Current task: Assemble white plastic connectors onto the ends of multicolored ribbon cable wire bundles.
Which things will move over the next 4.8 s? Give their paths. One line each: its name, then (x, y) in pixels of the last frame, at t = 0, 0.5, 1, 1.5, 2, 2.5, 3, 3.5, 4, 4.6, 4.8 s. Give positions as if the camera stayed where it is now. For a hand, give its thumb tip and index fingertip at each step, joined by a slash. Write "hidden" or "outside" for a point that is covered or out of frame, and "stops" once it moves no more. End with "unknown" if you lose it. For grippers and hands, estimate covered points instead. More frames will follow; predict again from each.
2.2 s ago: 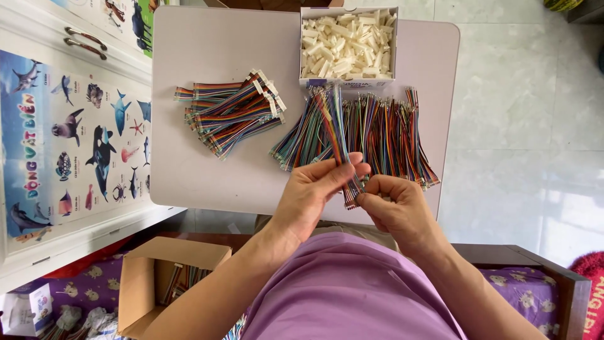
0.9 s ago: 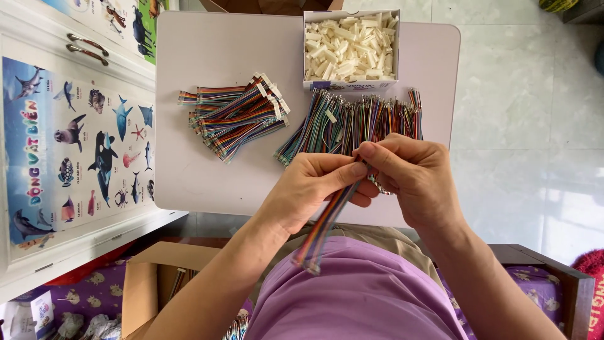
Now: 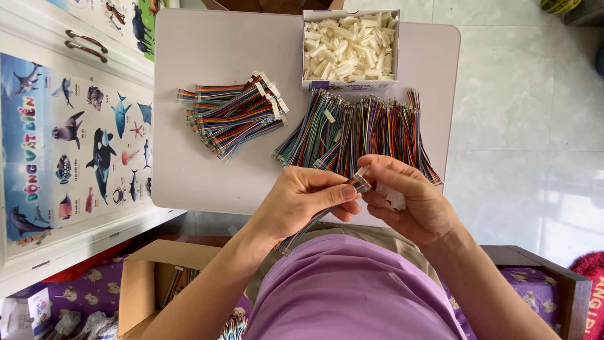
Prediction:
multicolored ribbon cable: (321, 212) (310, 219) (307, 217) (308, 218) (305, 208) (301, 198) (226, 114) stops
multicolored ribbon cable: hidden hidden hidden hidden hidden hidden hidden (352, 155) (333, 166) (335, 211) (333, 216)
white plastic connector: (365, 173) (364, 192) (365, 199) (362, 194) (356, 194) (347, 180) (259, 90) stops
handful of white plastic connectors: (392, 195) (401, 210) (402, 212) (397, 192) (386, 193) (377, 181) (420, 179) hidden hidden (376, 190) (375, 190)
left hand: (349, 190)/(357, 191) (350, 207)/(348, 217) (349, 206)/(347, 214) (352, 203)/(350, 209) (344, 201)/(343, 209) (343, 189)/(342, 200) (342, 192)/(333, 167) (338, 193)/(335, 183) (342, 177)/(350, 173) (361, 179)/(371, 181) (362, 180)/(371, 183)
right hand: (382, 164)/(367, 163) (372, 198)/(363, 193) (376, 197)/(365, 191) (366, 195)/(359, 191) (357, 198)/(355, 192) (352, 182)/(346, 179) (413, 145)/(400, 156) (360, 191)/(359, 201) (345, 218)/(356, 231) (370, 149)/(351, 162) (369, 155)/(352, 166)

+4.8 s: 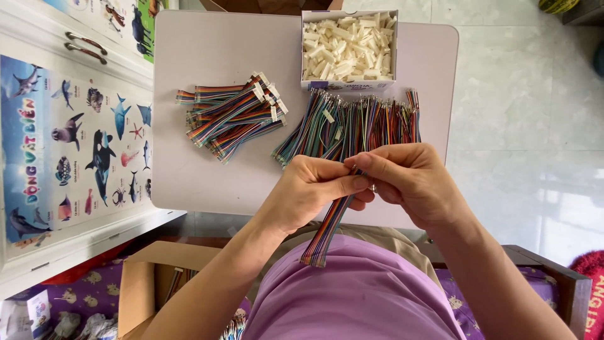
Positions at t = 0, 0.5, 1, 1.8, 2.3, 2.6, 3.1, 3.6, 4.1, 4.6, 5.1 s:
multicolored ribbon cable: (332, 215) (328, 212) (319, 203) (319, 210) (305, 220) (302, 219) (303, 216) (303, 218) (301, 217) (300, 213) (299, 211)
white plastic connector: hidden hidden hidden (362, 187) (351, 198) (358, 199) (362, 199) (360, 198) (353, 189) (349, 196) (347, 193)
handful of white plastic connectors: (374, 189) (382, 186) (389, 182) (387, 202) (393, 207) (397, 211) (401, 209) (401, 208) hidden hidden hidden
left hand: (361, 179)/(370, 181) (358, 176)/(369, 180) (343, 171)/(353, 175) (346, 186)/(355, 190) (343, 210)/(345, 217) (346, 207)/(344, 218) (349, 206)/(346, 215) (350, 206)/(350, 214) (347, 202)/(346, 208) (342, 201)/(342, 209) (344, 194)/(343, 206)
right hand: (368, 154)/(351, 165) (364, 159)/(346, 165) (391, 155)/(361, 141) (365, 182)/(355, 182) (360, 204)/(349, 195) (370, 200)/(361, 195) (373, 199)/(358, 190) (369, 195)/(358, 189) (358, 192)/(351, 189) (353, 196)/(347, 193) (352, 196)/(347, 190)

